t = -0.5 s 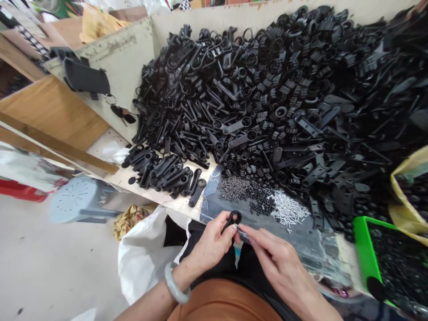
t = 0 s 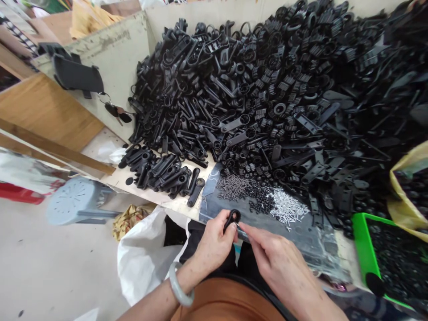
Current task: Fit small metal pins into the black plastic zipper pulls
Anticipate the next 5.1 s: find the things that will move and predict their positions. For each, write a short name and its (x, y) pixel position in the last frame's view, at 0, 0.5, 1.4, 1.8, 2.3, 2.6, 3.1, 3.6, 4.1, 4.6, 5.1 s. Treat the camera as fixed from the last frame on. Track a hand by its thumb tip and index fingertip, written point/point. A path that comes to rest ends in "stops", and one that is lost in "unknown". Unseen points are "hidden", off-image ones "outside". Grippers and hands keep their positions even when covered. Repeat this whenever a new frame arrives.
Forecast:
black plastic zipper pull with ring end: (231, 219) (229, 218) (222, 214) (224, 213) (230, 211) (239, 207) (227, 214) (239, 212) (242, 212) (246, 213) (237, 213)
thin metal-tipped pin tool: (242, 228) (242, 234) (309, 215) (288, 157) (293, 187) (296, 213) hidden hidden hidden hidden (314, 202)
flat black plastic cover plate: (276, 152) (276, 152) (276, 152) (276, 152) (320, 154) (262, 206) (249, 227) (249, 225) (252, 231) (250, 232) (234, 226)
left hand: (237, 222)/(239, 225) (236, 224)/(235, 222) (232, 212)/(227, 207) (234, 211)/(227, 202) (243, 209)/(232, 203) (256, 211)/(241, 197) (243, 216)/(234, 207) (240, 211)/(241, 205) (247, 214)/(244, 209) (256, 217)/(254, 208) (243, 210)/(246, 207)
right hand: (254, 237)/(235, 225) (259, 244)/(241, 234) (297, 211)/(284, 207) (299, 163)/(285, 160) (322, 157)/(313, 154) (261, 209)/(262, 212) (259, 233)/(249, 224) (251, 232)/(245, 218) (251, 233)/(244, 222) (251, 239)/(246, 223) (275, 191)/(268, 171)

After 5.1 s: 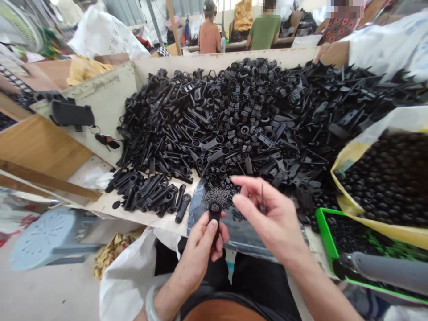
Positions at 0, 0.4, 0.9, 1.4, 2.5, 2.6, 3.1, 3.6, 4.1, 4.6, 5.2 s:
black plastic zipper pull with ring end: (215, 218) (234, 231) (194, 224) (177, 193) (182, 207) stops
thin metal-tipped pin tool: (262, 200) (248, 234) hidden hidden hidden hidden (249, 199) (256, 211) (265, 235) (255, 243) (255, 248)
flat black plastic cover plate: (215, 233) (228, 239) hidden hidden hidden hidden hidden hidden hidden hidden hidden
black plastic zipper pull with ring end: (215, 156) (215, 156) (215, 156) (215, 156) (215, 156) (214, 161) (212, 182) (221, 233) (227, 234) (227, 232) (231, 232)
small black plastic ring insert: hidden hidden hidden hidden hidden hidden (233, 199) (236, 221) (238, 222) (232, 224) (235, 229)
left hand: (220, 216)/(226, 214) (231, 245)/(241, 225) (194, 230)/(202, 220) (178, 202)/(180, 193) (204, 168)/(203, 174) (205, 172)/(200, 180) (220, 187)/(215, 192) (217, 210)/(227, 229) (237, 239)/(237, 227) (239, 239)/(241, 229) (234, 242)/(239, 225)
right hand: (236, 195)/(232, 180) (227, 239)/(229, 241) (224, 217)/(218, 202) (247, 157)/(241, 151) (233, 197)/(232, 202) (234, 200)/(233, 207) (238, 199)/(235, 202) (238, 215)/(233, 221) (246, 229)/(242, 229) (240, 233)/(233, 221) (240, 237)/(236, 228)

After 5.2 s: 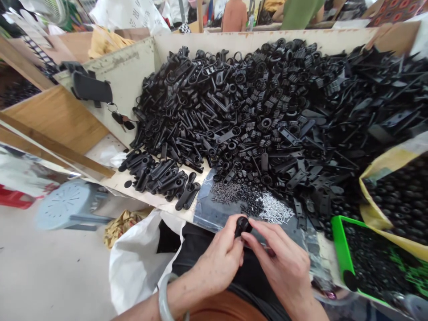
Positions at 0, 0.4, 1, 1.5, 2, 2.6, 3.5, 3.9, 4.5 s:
thin metal-tipped pin tool: (265, 245) (269, 252) (270, 250) (259, 228) (248, 234) (262, 218) (242, 216) (240, 214) (244, 209)
black plastic zipper pull with ring end: (241, 226) (243, 231) (242, 248) (230, 231) (226, 235) (224, 213) (219, 203) (219, 200) (217, 197)
small black plastic ring insert: (244, 224) (245, 229) (247, 238) (233, 226) (229, 229) (228, 210) (222, 202) (222, 198) (219, 195)
left hand: (242, 236)/(248, 221) (241, 245)/(249, 224) (243, 234)/(259, 243) (238, 243)/(236, 221) (239, 241)/(237, 238) (229, 214)/(226, 218) (220, 204)/(219, 210) (219, 202)/(221, 202) (224, 198)/(222, 207)
right hand: (250, 233)/(247, 223) (249, 236)/(248, 229) (249, 241)/(246, 226) (238, 224)/(231, 217) (233, 232)/(225, 220) (250, 212)/(245, 210) (238, 212)/(238, 217) (237, 210)/(238, 216) (230, 203)/(228, 207)

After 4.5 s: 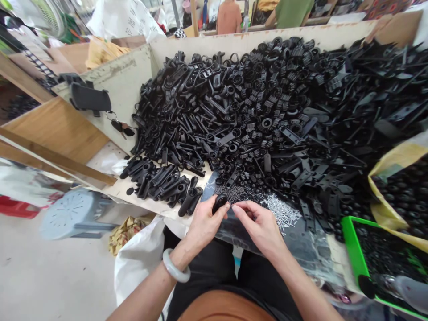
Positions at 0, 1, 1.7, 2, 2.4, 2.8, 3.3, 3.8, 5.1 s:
thin metal-tipped pin tool: (249, 214) (247, 208) (250, 229) (252, 241) (239, 216) (235, 217) (262, 237) (266, 239) (276, 246)
black plastic zipper pull with ring end: (220, 202) (218, 213) (217, 221) (217, 231) (205, 224) (202, 221) (219, 224) (223, 227) (234, 235)
small black plastic ring insert: (222, 200) (222, 210) (219, 217) (219, 228) (206, 220) (203, 217) (219, 219) (224, 221) (234, 225)
left hand: (228, 203)/(226, 212) (228, 213)/(225, 221) (227, 219)/(225, 230) (230, 232)/(228, 243) (219, 219)/(215, 229) (217, 217)/(216, 223) (237, 223)/(233, 229) (241, 225)/(236, 232) (254, 232)/(246, 237)
right hand: (234, 208)/(232, 212) (230, 213)/(233, 221) (231, 224)/(231, 230) (231, 236)/(232, 245) (231, 210)/(228, 209) (227, 213)/(223, 216) (240, 228)/(238, 230) (245, 231)/(242, 235) (254, 236)/(249, 234)

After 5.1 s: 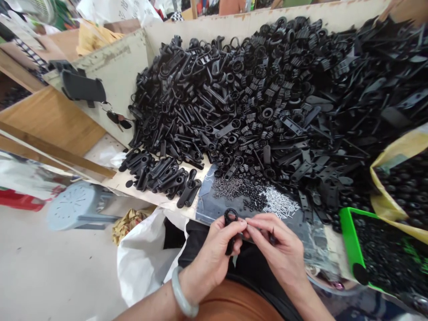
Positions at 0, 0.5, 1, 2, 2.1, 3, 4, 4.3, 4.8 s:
thin metal-tipped pin tool: (272, 235) (272, 235) (268, 240) (259, 239) (259, 239) (243, 228) stops
black plastic zipper pull with ring end: (231, 226) (234, 235) (238, 229) (233, 222) stops
left hand: (250, 222)/(243, 227) (250, 223)/(245, 228) (250, 248)/(252, 230) (244, 227)/(246, 227) (244, 225)/(246, 226) (240, 224)/(243, 225) (240, 225)/(240, 231) (238, 225)/(239, 229) (240, 224)/(241, 224)
right hand: (251, 227)/(245, 224) (251, 228)/(248, 225) (250, 230)/(247, 225) (247, 231)/(236, 226) (248, 230)/(237, 225) (257, 239)/(242, 228) (264, 244)/(244, 229) (262, 248)/(243, 229) (254, 237)/(240, 228)

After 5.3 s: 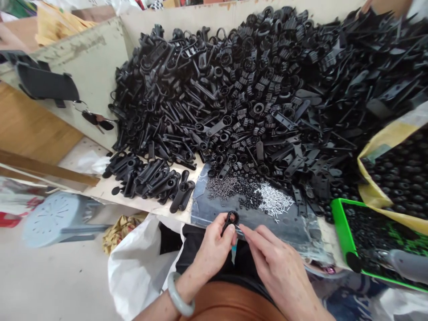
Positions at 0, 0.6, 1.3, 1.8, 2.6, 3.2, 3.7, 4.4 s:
thin metal-tipped pin tool: (239, 230) (238, 229) (236, 230) (240, 233) hidden hidden hidden (249, 144)
black plastic zipper pull with ring end: (230, 221) (230, 221) (230, 222) (225, 220) (217, 210) (219, 204) (224, 207) (220, 215)
small black plastic ring insert: (233, 218) (232, 217) (232, 218) (226, 214) (219, 205) (220, 198) (226, 200) (221, 202)
left hand: (236, 223)/(237, 222) (237, 222)/(237, 223) (236, 225)/(236, 225) (233, 218)/(230, 218) (226, 209)/(225, 207) (226, 199)/(229, 203) (233, 210)/(230, 203) (229, 213)/(230, 202)
right hand: (253, 235)/(238, 227) (253, 234)/(237, 227) (257, 242)/(237, 230) (264, 246)/(245, 230) (250, 163)/(245, 157) (254, 154)/(248, 152) (264, 175)/(255, 174) (250, 150)/(250, 154)

